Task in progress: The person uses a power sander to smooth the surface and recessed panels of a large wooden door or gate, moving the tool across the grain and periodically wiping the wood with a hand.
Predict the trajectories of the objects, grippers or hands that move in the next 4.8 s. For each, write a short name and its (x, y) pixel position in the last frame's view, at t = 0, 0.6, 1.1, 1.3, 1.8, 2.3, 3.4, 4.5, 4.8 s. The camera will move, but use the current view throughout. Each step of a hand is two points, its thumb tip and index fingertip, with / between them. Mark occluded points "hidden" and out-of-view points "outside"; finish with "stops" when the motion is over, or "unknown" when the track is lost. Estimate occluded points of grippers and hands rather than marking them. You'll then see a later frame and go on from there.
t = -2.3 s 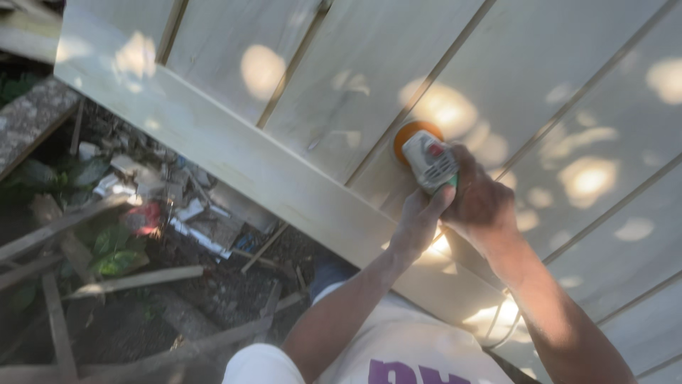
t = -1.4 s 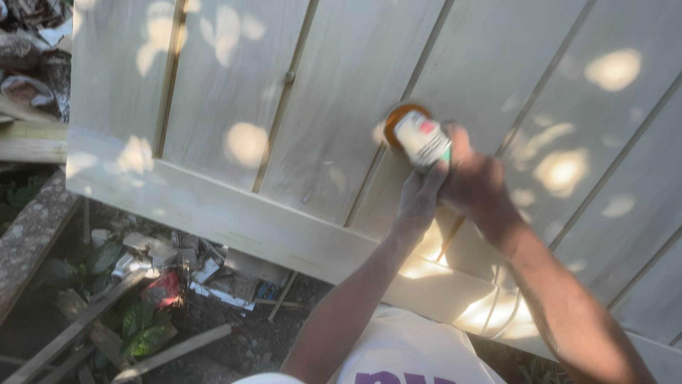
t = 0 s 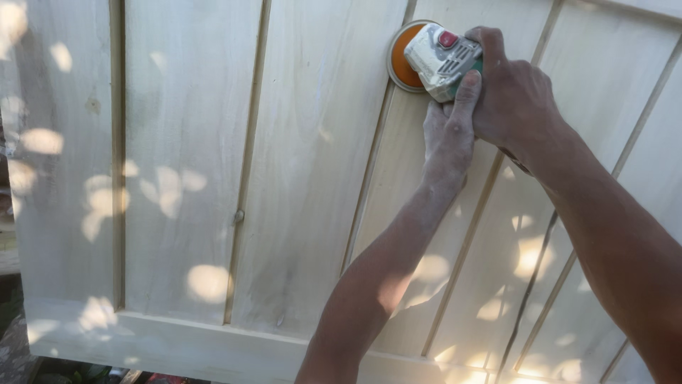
power sander with orange disc: (448, 66) (466, 10) (513, 97) (480, 178) (442, 358) outside (466, 279) (497, 185) (517, 94)
left hand: (477, 75)/(462, 86) (496, 7)/(476, 43) (545, 111)/(508, 120) (504, 202)/(494, 182) outside/(458, 356) outside (387, 380)/(381, 340) (364, 209)/(335, 160) (410, 230)/(393, 177)
right hand: (459, 96)/(481, 34) (468, 38)/outside (505, 130)/(552, 75) (474, 211)/(512, 155) (450, 383)/(468, 336) outside (463, 317)/(495, 261) (492, 219)/(519, 158) (513, 139)/(550, 70)

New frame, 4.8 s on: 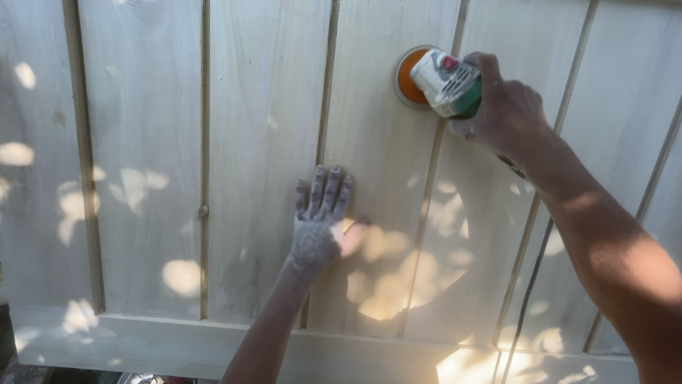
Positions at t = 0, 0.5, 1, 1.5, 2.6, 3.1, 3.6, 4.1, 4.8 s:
power sander with orange disc: (450, 85) (446, 12) (421, 73) (419, 81) outside (369, 366) (407, 379) (341, 368) (211, 337)
left hand: (369, 224)/(345, 174) (403, 292)/(401, 252) (370, 281)/(338, 244) (443, 327)/(427, 284) outside outside/(393, 358) outside/(427, 382) outside/(354, 374) (226, 356)/(236, 334)
right hand: (453, 129)/(475, 60) (445, 62)/outside (428, 121)/(445, 46) (428, 128)/(445, 55) outside/(405, 365) outside/(382, 354) outside/(421, 366) outside/(363, 346) (226, 362)/(216, 319)

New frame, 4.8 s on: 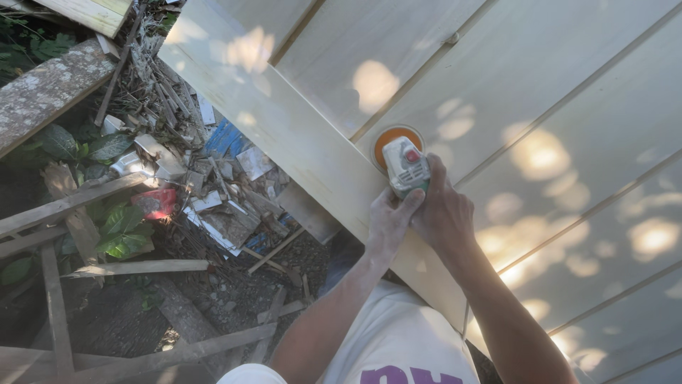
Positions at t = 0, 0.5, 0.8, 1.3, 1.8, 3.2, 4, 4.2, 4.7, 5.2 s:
power sander with orange disc: (407, 170) (398, 160) (419, 203) (472, 155) (417, 138) (521, 28) (397, 169) (409, 164) (389, 136) (423, 171)
left hand: (420, 192)/(416, 183) (409, 183)/(410, 175) (433, 227)/(430, 211) (484, 180)/(470, 179) (432, 158)/(429, 149) (544, 36)/(527, 49) (409, 188)/(412, 180) (422, 183)/(425, 174) (400, 158)/(405, 153) (436, 190)/(436, 178)
right hand: (408, 198)/(437, 156) (404, 188)/(427, 146) (425, 231)/(449, 193) (457, 181)/(503, 148) (420, 169)/(446, 126) (519, 54)/(561, 11) (407, 205)/(427, 153) (416, 199)/(439, 150) (400, 176)/(421, 123) (419, 209)/(452, 163)

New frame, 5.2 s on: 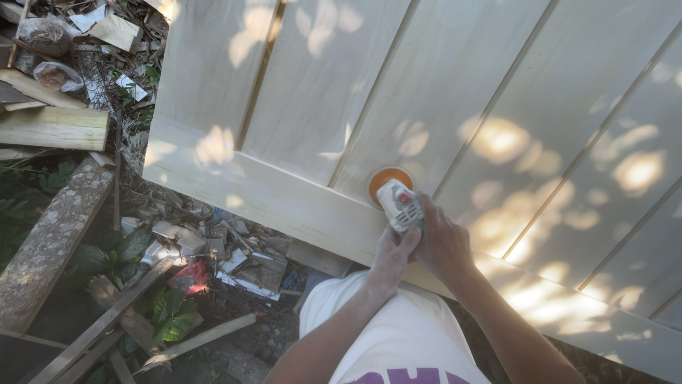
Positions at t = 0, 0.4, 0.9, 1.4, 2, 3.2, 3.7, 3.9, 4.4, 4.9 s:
power sander with orange disc: (401, 207) (452, 176) (518, 85) outside outside outside outside (451, 95) (497, 2) outside
left hand: (416, 225)/(415, 209) (472, 199)/(467, 183) (544, 98)/(527, 100) outside outside outside outside/(518, 2) (472, 118)/(473, 112) (524, 14)/(515, 16) outside
right hand: (410, 241)/(424, 193) (453, 214)/(482, 166) (511, 120)/(550, 71) outside outside outside (518, 28)/outside (472, 127)/(480, 70) (514, 36)/outside outside

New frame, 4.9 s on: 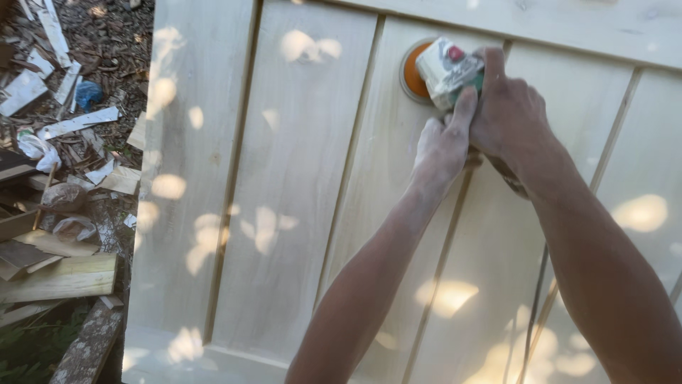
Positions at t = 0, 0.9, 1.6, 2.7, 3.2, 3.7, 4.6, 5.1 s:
power sander with orange disc: (453, 75) (392, 308) (464, 105) outside outside (411, 238) (426, 278) outside
right hand: (452, 108)/(483, 52) (419, 339)/(409, 282) (458, 149)/(485, 87) outside outside (424, 273)/(431, 221) (429, 308)/(443, 268) outside

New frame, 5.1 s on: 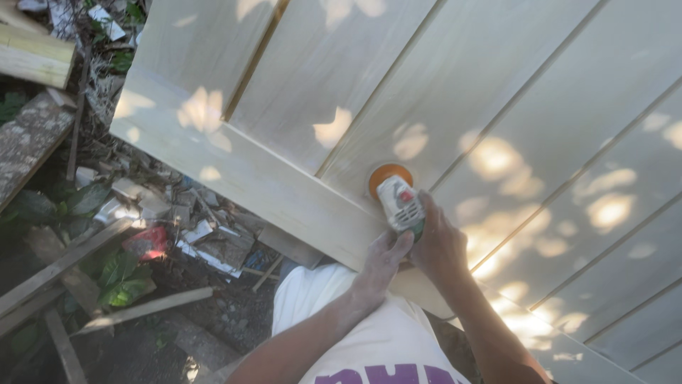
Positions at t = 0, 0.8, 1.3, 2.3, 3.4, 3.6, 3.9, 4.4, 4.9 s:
power sander with orange disc: (402, 206) (539, 42) outside (333, 153) (260, 121) (300, 144) (309, 138) (358, 44) (335, 135)
left hand: (409, 232)/(414, 233) (430, 164)/(429, 110) (481, 67)/(464, 8) (347, 179)/(350, 184) (274, 136)/(290, 150) (314, 162)/(319, 172) (321, 160)/(325, 161) (373, 69)/(368, 85) (349, 152)/(344, 137)
right hand: (409, 231)/(426, 191) (522, 85)/(571, 24) outside (328, 184)/(349, 133) (263, 144)/(273, 96) (294, 170)/(313, 122) (304, 165)/(323, 120) (350, 69)/(368, 23) (344, 161)/(358, 114)

